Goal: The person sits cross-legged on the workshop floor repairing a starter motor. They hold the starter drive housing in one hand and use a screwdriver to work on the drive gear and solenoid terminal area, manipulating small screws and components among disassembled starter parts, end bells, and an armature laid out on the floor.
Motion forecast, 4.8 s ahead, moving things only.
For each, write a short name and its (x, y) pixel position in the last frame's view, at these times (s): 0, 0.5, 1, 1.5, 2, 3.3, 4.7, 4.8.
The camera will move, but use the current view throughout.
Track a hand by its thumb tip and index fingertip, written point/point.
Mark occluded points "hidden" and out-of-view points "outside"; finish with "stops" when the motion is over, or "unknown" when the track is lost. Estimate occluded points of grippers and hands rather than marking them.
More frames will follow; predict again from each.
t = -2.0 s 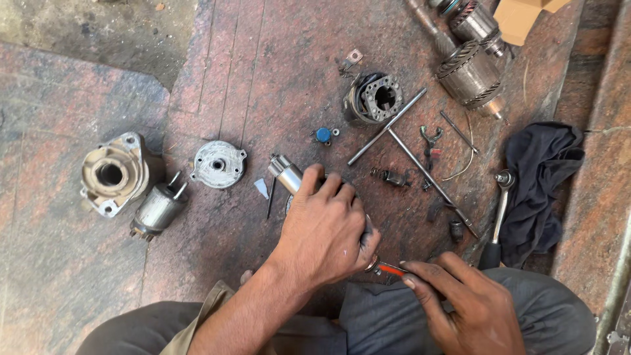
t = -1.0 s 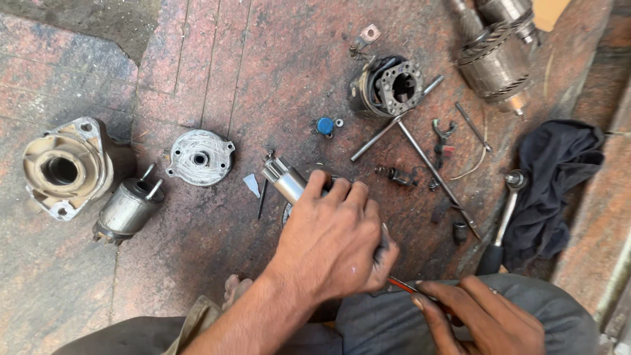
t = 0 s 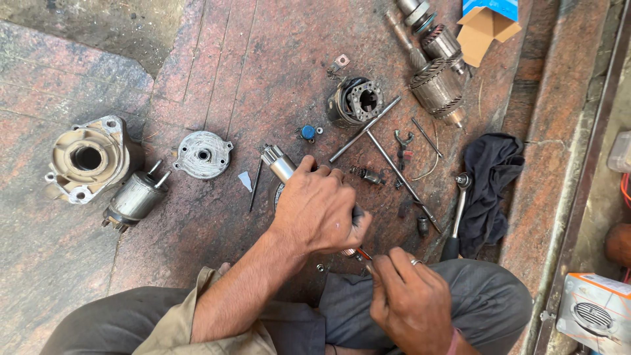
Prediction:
starter armature with drive gear: (285, 169) (309, 158) (335, 148) (348, 141) (352, 142) (357, 143) (336, 150) (336, 149)
red screwdriver-like tool: (368, 258) (392, 246) (423, 236) (435, 220) (433, 224) (443, 225) (428, 236) (427, 234)
left hand: (364, 217)/(333, 206) (389, 207)/(357, 192) (414, 194)/(380, 183) (426, 190)/(393, 177) (431, 190)/(396, 178) (434, 189)/(400, 177) (420, 194)/(383, 184) (421, 193)/(384, 183)
right hand: (373, 269)/(379, 265) (395, 254)/(399, 249) (428, 250)/(435, 243) (447, 236)/(450, 226) (438, 233)/(443, 229) (444, 232)/(451, 228) (434, 247)/(442, 244) (433, 245)/(442, 242)

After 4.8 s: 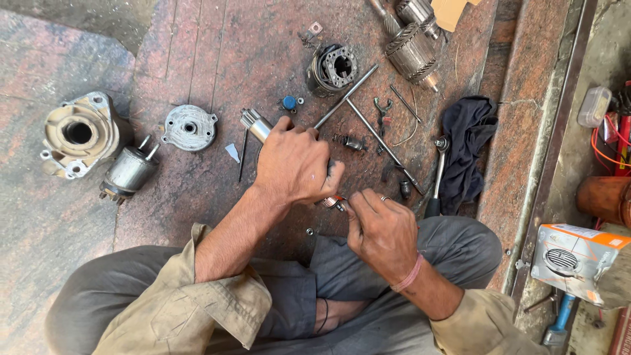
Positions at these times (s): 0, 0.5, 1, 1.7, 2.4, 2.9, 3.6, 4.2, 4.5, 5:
starter armature with drive gear: (262, 129) (265, 126) (272, 121) (277, 120) (282, 116) (282, 115) (283, 114) (283, 113) (280, 111) (276, 113)
red screwdriver-like tool: (343, 200) (348, 198) (354, 194) (357, 188) (366, 188) (363, 184) (361, 180) (397, 164) (366, 189) (369, 184)
left hand: (339, 165)/(311, 158) (341, 163)/(313, 158) (349, 158)/(320, 153) (354, 156)/(325, 149) (356, 152)/(329, 146) (357, 152)/(331, 144) (359, 153)/(334, 142) (351, 157)/(333, 137) (349, 150)/(330, 133) (345, 147)/(323, 137)
right hand: (349, 209)/(354, 206) (353, 211)/(360, 208) (366, 219)/(368, 209) (363, 203)/(367, 200) (375, 200)/(380, 193) (368, 195)/(373, 192) (368, 189)/(375, 187) (398, 166)/(397, 165) (377, 195)/(370, 182) (368, 188)/(379, 182)

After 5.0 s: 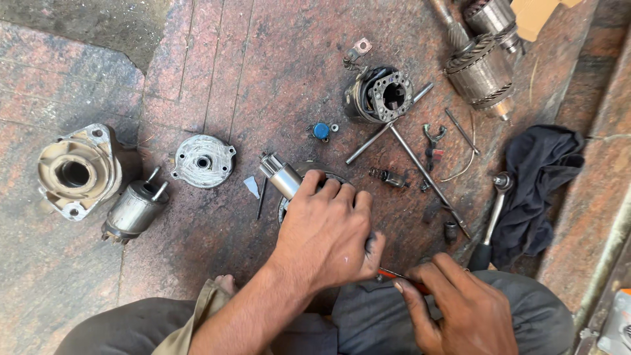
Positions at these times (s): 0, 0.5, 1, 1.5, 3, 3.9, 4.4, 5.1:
starter armature with drive gear: (288, 180) (282, 185) (278, 190) (273, 194) (286, 209) (289, 200) stops
red screwdriver-like tool: (404, 280) (387, 291) (387, 295) (384, 291) (395, 304) (398, 294) (403, 305) (395, 295)
left hand: (377, 236)/(348, 215) (376, 246)/(345, 221) (374, 251)/(343, 228) (374, 251)/(343, 228) (383, 260)/(359, 236) (386, 252)/(357, 229) (386, 253)/(356, 232) (387, 256)/(356, 235)
right hand: (402, 285)/(417, 280) (392, 298)/(404, 305) (395, 307)/(402, 309) (392, 306)/(397, 305) (403, 317)/(409, 313) (406, 311)/(415, 312) (410, 323)/(418, 319) (401, 302)/(410, 304)

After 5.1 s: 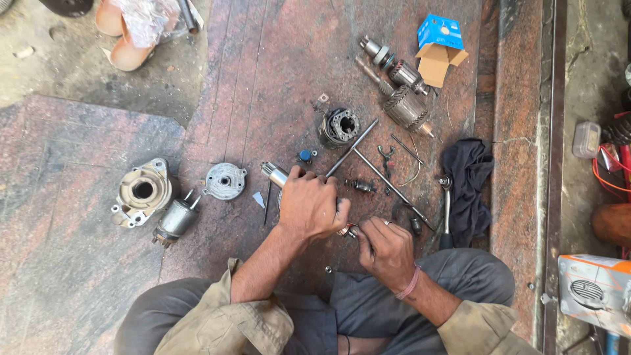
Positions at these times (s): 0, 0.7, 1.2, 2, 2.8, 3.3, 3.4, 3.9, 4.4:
starter armature with drive gear: (279, 177) (283, 176) (283, 177) (283, 177) (272, 175) (272, 179) (271, 179) (268, 179) (266, 177)
red screwdriver-like tool: (354, 228) (364, 227) (360, 228) (363, 237) (348, 234) (342, 240) stops
left hand: (344, 201)/(325, 195) (346, 201)/(326, 195) (346, 202)/(326, 194) (340, 214)/(331, 194) (330, 200)/(317, 186) (329, 204)/(313, 196) (329, 205)/(313, 197) (325, 205)/(313, 195) (324, 202)/(310, 194)
right hand: (359, 233)/(363, 231) (370, 233)/(374, 230) (366, 236)/(371, 233) (372, 246)/(376, 241) (355, 240)/(362, 236) (346, 247)/(354, 246) (347, 247)/(355, 249) (346, 250)/(352, 248) (346, 247)/(350, 238)

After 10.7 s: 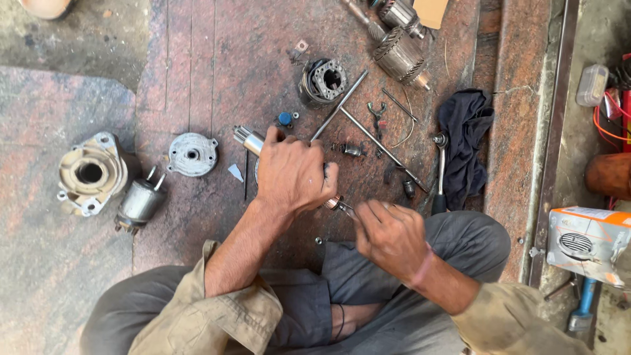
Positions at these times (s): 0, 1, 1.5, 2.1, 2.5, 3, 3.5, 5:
left hand: (331, 165)/(309, 164) (322, 175)/(307, 162) stops
right hand: (357, 217)/(361, 214) (351, 215)/(360, 216) (348, 221)/(356, 221) (346, 217)/(352, 217) (349, 219)/(356, 218) (347, 218)/(354, 218) (342, 219)/(351, 218) (346, 224)/(353, 221)

